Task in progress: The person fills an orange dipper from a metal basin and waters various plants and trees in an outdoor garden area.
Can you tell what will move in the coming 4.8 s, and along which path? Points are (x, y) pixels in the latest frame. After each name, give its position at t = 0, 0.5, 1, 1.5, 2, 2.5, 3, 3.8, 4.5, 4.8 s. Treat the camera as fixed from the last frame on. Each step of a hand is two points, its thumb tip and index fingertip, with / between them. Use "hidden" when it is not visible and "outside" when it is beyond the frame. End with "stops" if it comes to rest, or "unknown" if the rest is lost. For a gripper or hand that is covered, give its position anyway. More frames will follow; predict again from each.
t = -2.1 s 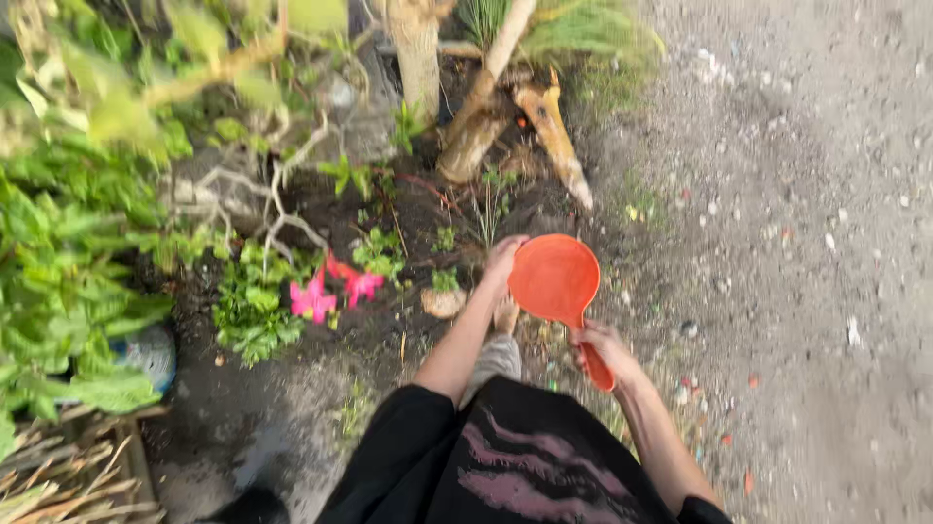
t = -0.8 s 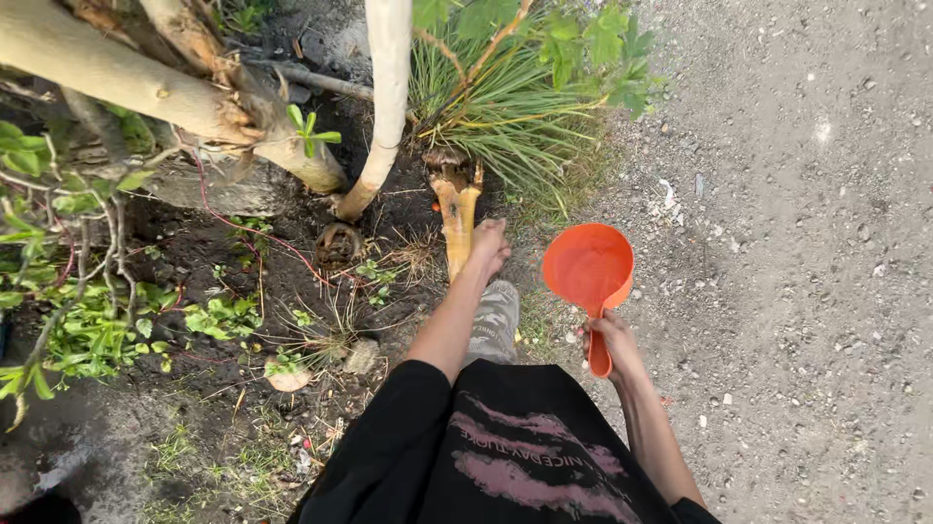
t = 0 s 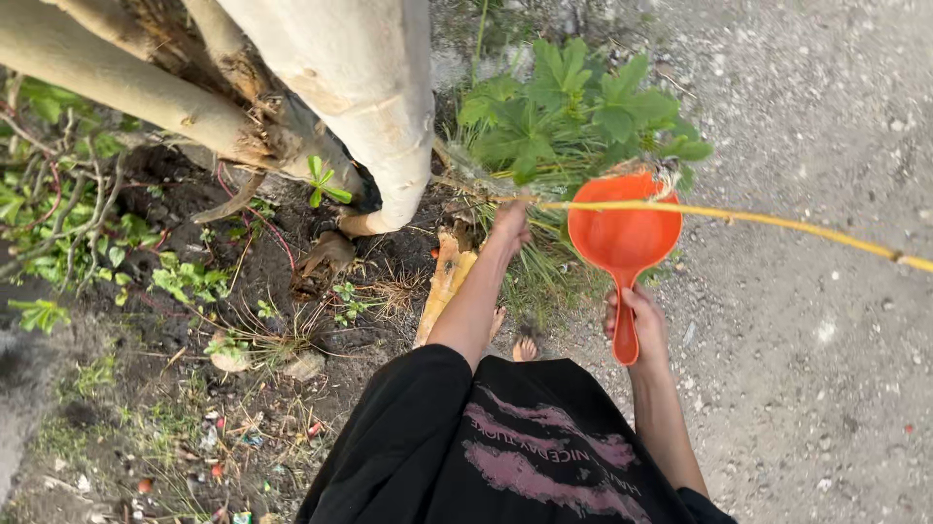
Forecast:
orange plastic dipper: (624, 230) (599, 228) (508, 283) (254, 468) outside outside outside outside outside outside
left hand: (526, 204)/(525, 205) (526, 231)/(525, 224) (429, 307)/(425, 298) (255, 499)/(257, 487) outside outside outside outside outside (49, 451)/(65, 447)
right hand: (628, 293)/(618, 277) (597, 285)/(608, 263) (521, 310)/(516, 308) (312, 478)/(307, 476) outside outside outside outside outside outside

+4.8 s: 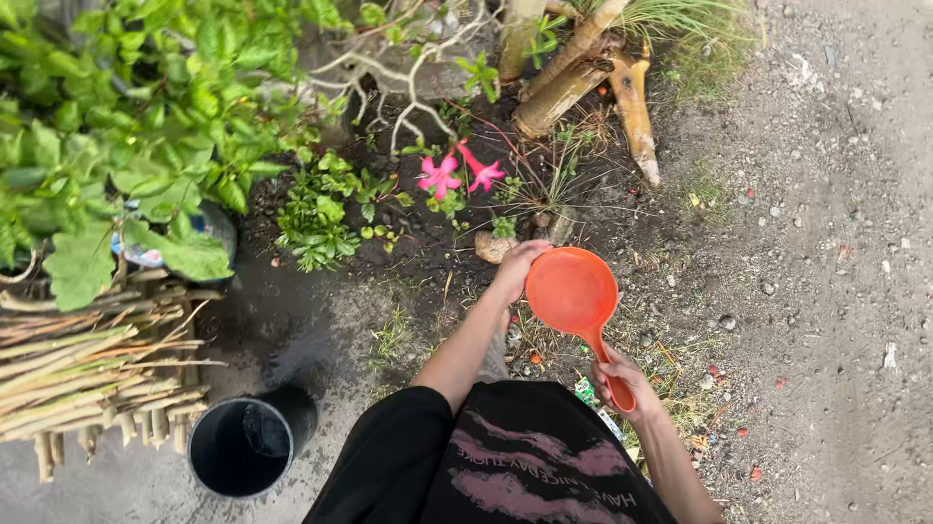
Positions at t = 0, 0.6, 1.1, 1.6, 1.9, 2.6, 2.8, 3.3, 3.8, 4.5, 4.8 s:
orange plastic dipper: (573, 294) (580, 119) outside (715, 91) outside (693, 53) (692, 64) (609, 69) (408, 351) (259, 435) (282, 409)
left hand: (539, 248)/(547, 241) (530, 92)/(533, 96) (533, 58)/(532, 60) (601, 80)/(593, 88) (589, 67)/(574, 77) (594, 103)/(589, 103) (593, 121)/(583, 124) (524, 194)/(515, 196) (418, 383)/(413, 380) (271, 455)/(268, 463) (271, 459)/(267, 460)
right hand: (602, 365)/(587, 338) (607, 143)/(607, 142) (644, 13)/(622, 9) (740, 102)/(733, 109) (643, 20)/(641, 21) (734, 74)/(719, 74) (708, 89)/(693, 86) (620, 111)/(609, 104) (458, 338)/(450, 342) (283, 409)/(263, 412) (303, 425)/(312, 419)

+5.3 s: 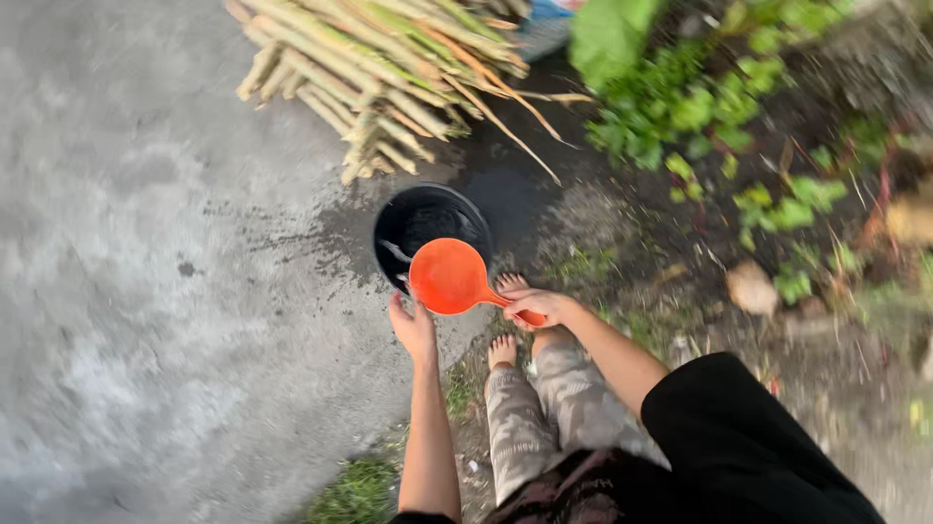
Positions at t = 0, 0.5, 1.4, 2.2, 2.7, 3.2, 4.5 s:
orange plastic dipper: (450, 278) (710, 377) outside outside outside outside outside
left hand: (415, 299)/(399, 292) (659, 312)/(660, 308) outside outside outside outside outside
right hand: (501, 312)/(489, 307) (709, 477)/(697, 440) outside outside outside outside outside

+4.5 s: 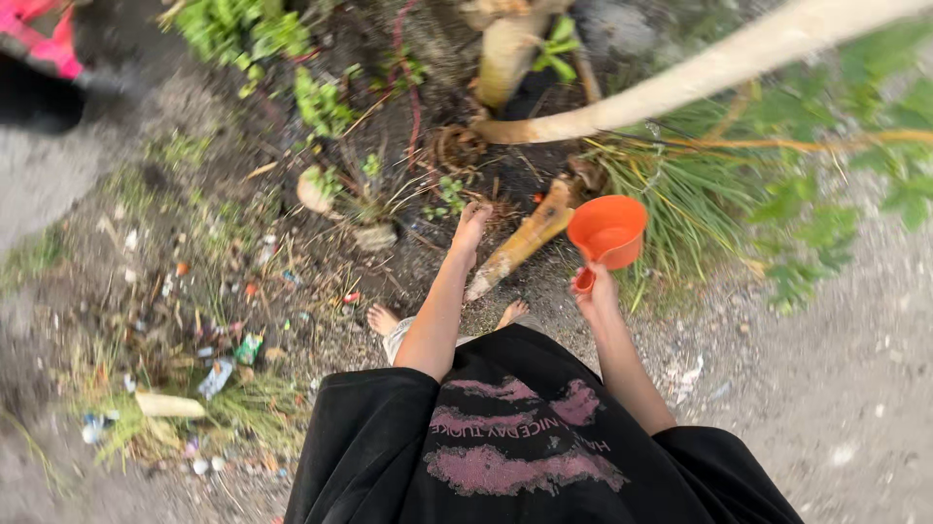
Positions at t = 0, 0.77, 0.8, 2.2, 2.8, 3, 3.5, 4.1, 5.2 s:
orange plastic dipper: (608, 234) (184, 230) (169, 225) outside outside outside outside outside outside
black bucket: (36, 99) hidden hidden (83, 98) outside outside outside outside outside
left hand: (490, 202)/(475, 197) (168, 255)/(171, 249) (162, 255)/(164, 249) outside outside outside outside outside outside
right hand: (591, 258)/(587, 257) (233, 258)/(229, 252) (219, 256)/(215, 250) outside outside outside outside outside outside

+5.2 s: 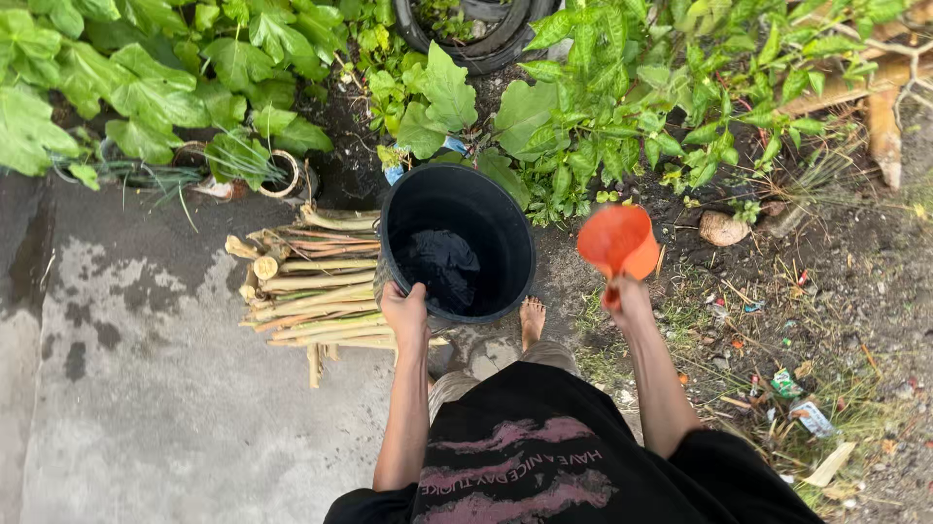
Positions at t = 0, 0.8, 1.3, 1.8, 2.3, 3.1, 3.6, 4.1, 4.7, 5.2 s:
orange plastic dipper: (618, 245) (671, 303) (622, 189) (579, 239) (599, 296) (758, 329) (800, 218) (776, 254) (723, 135) (575, 325)
black bucket: (456, 243) (508, 222) (488, 212) (542, 239) (653, 298) (636, 277) (626, 237) (617, 238) (607, 302) (528, 414)
left hand: (421, 283)/(413, 283) (471, 261)/(464, 257) (454, 246)/(449, 247) (508, 251)/(500, 256) (619, 310)/(605, 314) (597, 296)/(590, 301) (587, 253)/(579, 259) (584, 273)/(581, 272) (588, 351)/(586, 358) (522, 470)/(519, 473)
right hand: (611, 284)/(613, 276) (680, 330)/(673, 324) (602, 223)/(604, 209) (624, 322)/(617, 280) (602, 331)/(597, 326) (762, 384)/(750, 362) (790, 248)/(789, 245) (798, 280)/(787, 280) (714, 195)/(720, 169) (667, 356)/(636, 326)

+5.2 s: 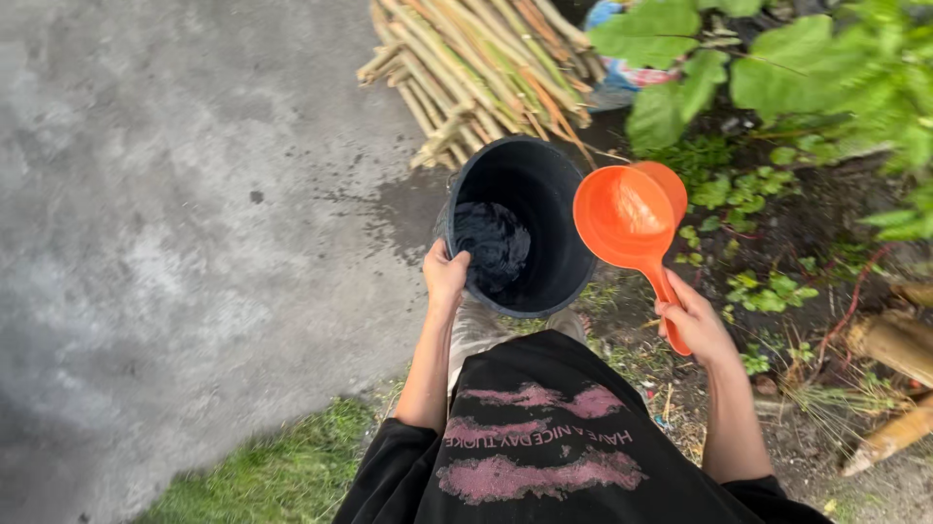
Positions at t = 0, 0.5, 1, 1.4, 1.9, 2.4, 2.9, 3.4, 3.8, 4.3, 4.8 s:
orange plastic dipper: (630, 217) (343, 160) (248, 63) outside outside outside outside outside outside outside outside
black bucket: (519, 227) (337, 162) (242, 5) outside outside outside outside outside outside outside outside
left hand: (464, 254)/(460, 254) (307, 183)/(293, 189) (187, 34)/(172, 45) outside outside outside outside outside outside outside outside
right hand: (663, 308)/(666, 272) (385, 180)/(358, 165) (298, 80)/(287, 86) outside outside outside outside outside outside outside outside

